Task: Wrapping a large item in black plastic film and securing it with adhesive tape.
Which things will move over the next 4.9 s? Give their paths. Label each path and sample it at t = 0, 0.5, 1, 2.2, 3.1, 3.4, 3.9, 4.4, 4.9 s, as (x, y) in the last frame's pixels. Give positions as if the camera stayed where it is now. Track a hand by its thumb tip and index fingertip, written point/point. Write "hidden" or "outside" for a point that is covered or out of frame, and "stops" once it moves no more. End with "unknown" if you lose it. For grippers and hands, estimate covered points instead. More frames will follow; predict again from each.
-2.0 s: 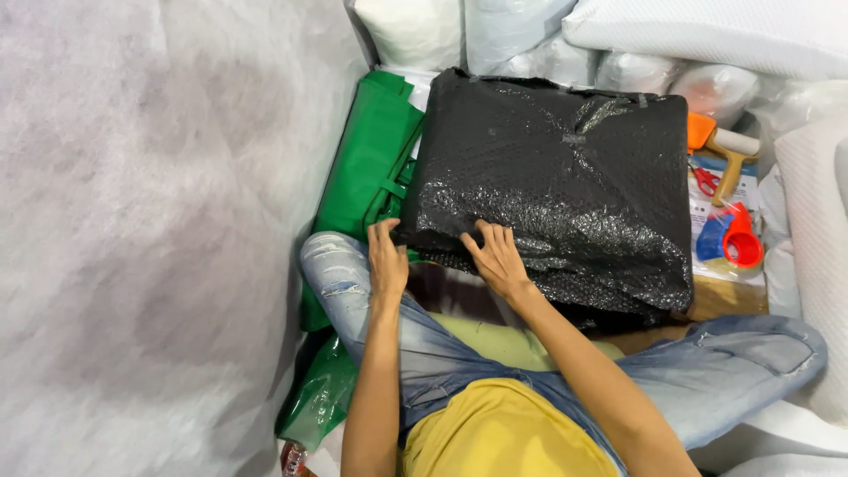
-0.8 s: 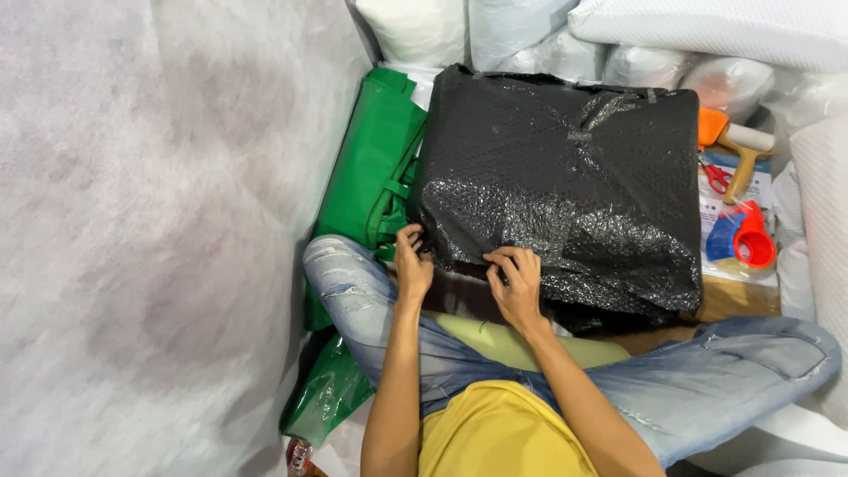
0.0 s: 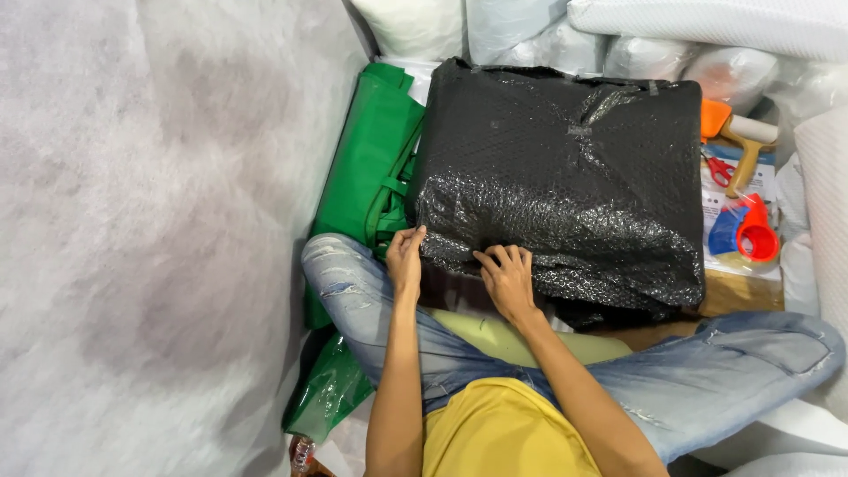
package wrapped in black bubble film: (559, 187) (557, 183) (558, 182) (568, 176) (578, 164) (579, 167) (571, 167) (578, 167) (582, 168)
left hand: (425, 225)/(422, 228) (418, 223)/(414, 224) (423, 230)/(412, 222) (464, 238)/(440, 227) (515, 239)/(469, 227) (521, 238)/(473, 227) (513, 238)/(466, 227) stops
right hand: (484, 265)/(475, 256) (485, 266)/(477, 256) (488, 254)/(476, 247) (495, 250)/(491, 241) (682, 295)/(719, 277) (676, 302)/(707, 293) (676, 302)/(690, 276) (686, 269)/(707, 268) (687, 268)/(710, 267)

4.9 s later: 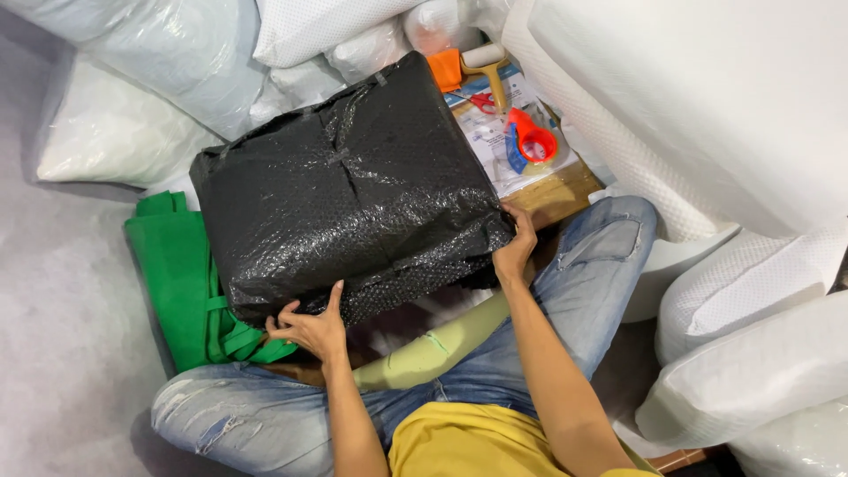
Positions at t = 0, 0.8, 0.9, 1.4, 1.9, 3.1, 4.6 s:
right hand: (488, 216)/(502, 203) (487, 217)/(492, 216) (487, 218)/(489, 216) (470, 236)/(489, 206) (470, 215)/(485, 211) (487, 205)/(492, 202) (484, 217)/(497, 205)

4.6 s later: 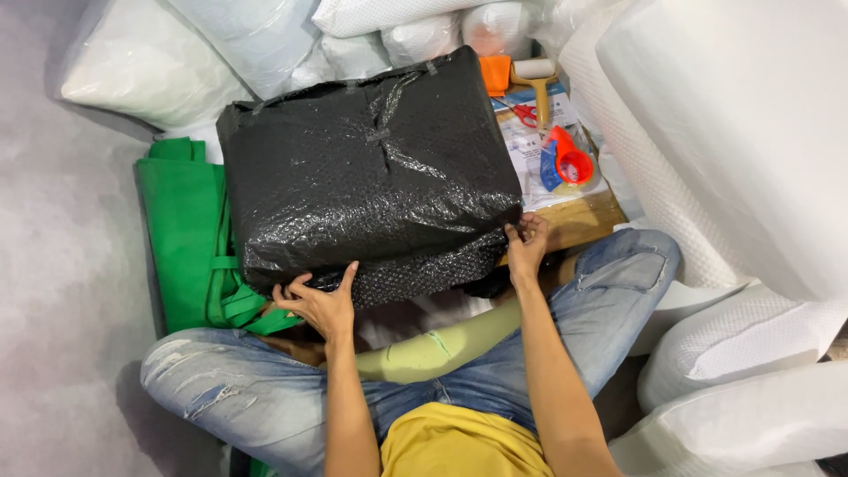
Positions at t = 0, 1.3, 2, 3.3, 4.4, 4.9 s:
left hand: (357, 268)/(307, 279) (335, 287)/(308, 282) (292, 323)/(292, 292) (276, 306)/(273, 300) (267, 285)/(263, 287) (269, 287)/(264, 287)
right hand: (509, 225)/(524, 216) (503, 235)/(497, 230) (504, 261)/(493, 244) (514, 241)/(512, 234) (521, 236)/(510, 224) (519, 236)/(511, 227)

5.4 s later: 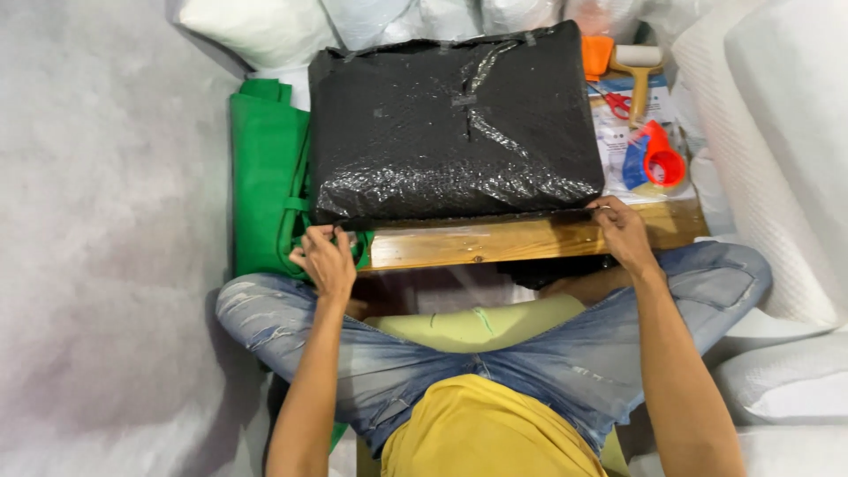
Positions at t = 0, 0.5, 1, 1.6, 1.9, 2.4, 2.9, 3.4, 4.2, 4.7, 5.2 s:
package wrapped in black bubble film: (454, 129) (457, 129) (458, 130) (462, 126) (464, 126) (459, 129) (441, 133) (437, 136) (453, 135) stops
left hand: (337, 231)/(329, 232) (334, 229)/(326, 232) (359, 233)/(354, 227) (400, 217)/(391, 222) (404, 214)/(397, 214) (458, 222)/(445, 208) (443, 210)/(437, 214) (442, 217)/(436, 218) (447, 210)/(442, 206) (457, 228)/(460, 220) (486, 247)/(481, 213)
right hand: (597, 216)/(588, 206) (594, 210)/(591, 206) (594, 216)/(592, 206) (576, 208)/(582, 207) (575, 206)/(581, 206) (578, 203)/(585, 205) (513, 231)/(534, 218) (462, 219)/(453, 208) (459, 211)/(463, 207) (461, 205)/(467, 200) (468, 200)/(483, 189)

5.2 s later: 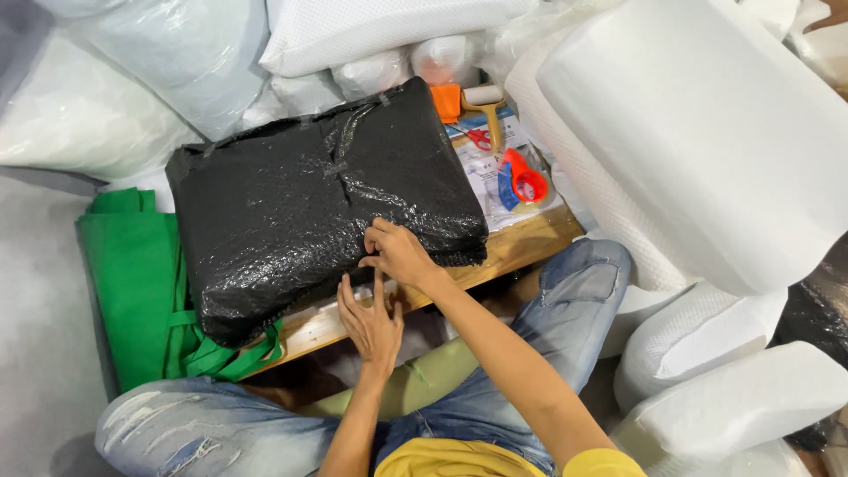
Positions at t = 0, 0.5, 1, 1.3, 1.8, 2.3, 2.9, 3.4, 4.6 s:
right hand: (362, 264)/(373, 251) (422, 203)/(432, 205) (562, 182)/(551, 182) (541, 163)/(545, 165) (547, 168)/(541, 167) (552, 166)/(544, 167) (544, 163)/(545, 167) (546, 167)/(545, 169) (546, 168)/(545, 175)

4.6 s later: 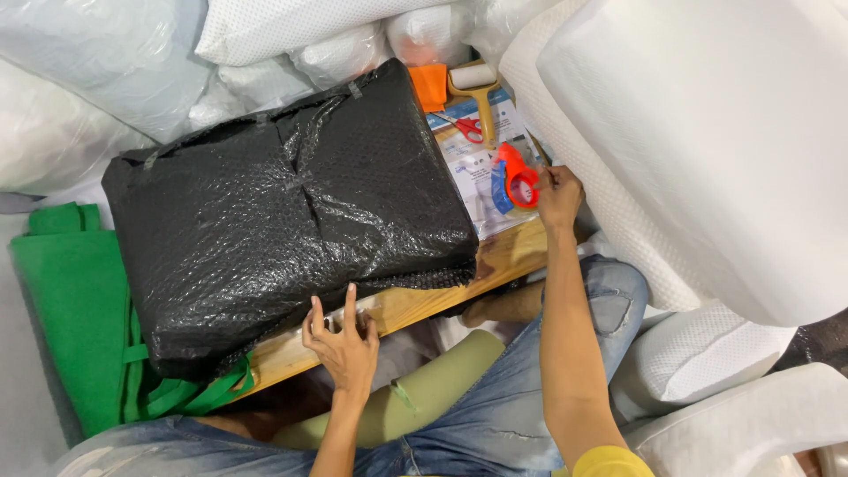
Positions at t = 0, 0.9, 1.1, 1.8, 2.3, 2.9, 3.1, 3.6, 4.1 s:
piece of clear adhesive tape: hidden hidden hidden (546, 180) (551, 180) (452, 244) (422, 262) (381, 293) (351, 297)
right hand: (543, 167)/(542, 174) (538, 168)/(536, 178) (548, 175)/(544, 176) (554, 173)/(550, 175) (560, 176)/(557, 172) (450, 251)/(456, 237) (428, 269)/(427, 265) (388, 306)/(384, 284) (358, 300)/(351, 296)

